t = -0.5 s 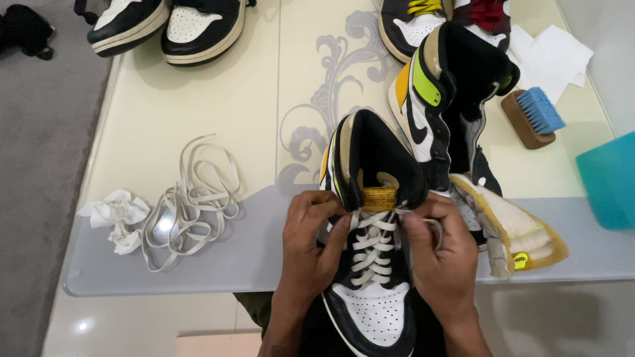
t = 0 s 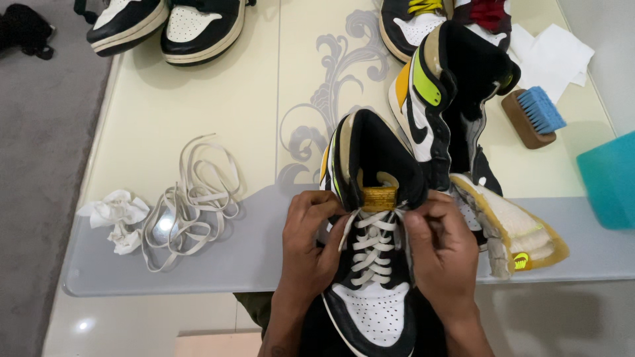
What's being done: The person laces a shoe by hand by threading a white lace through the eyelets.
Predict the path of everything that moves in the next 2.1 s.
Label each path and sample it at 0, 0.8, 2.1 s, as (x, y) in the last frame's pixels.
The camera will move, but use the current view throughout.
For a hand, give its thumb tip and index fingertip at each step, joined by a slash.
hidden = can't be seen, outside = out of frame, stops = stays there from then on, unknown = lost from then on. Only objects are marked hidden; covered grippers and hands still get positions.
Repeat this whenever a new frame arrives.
white shoelace: (377, 243) (387, 240) (394, 238)
right hand: (411, 217)/(411, 219) (436, 218)/(436, 219) (430, 225)/(452, 198)

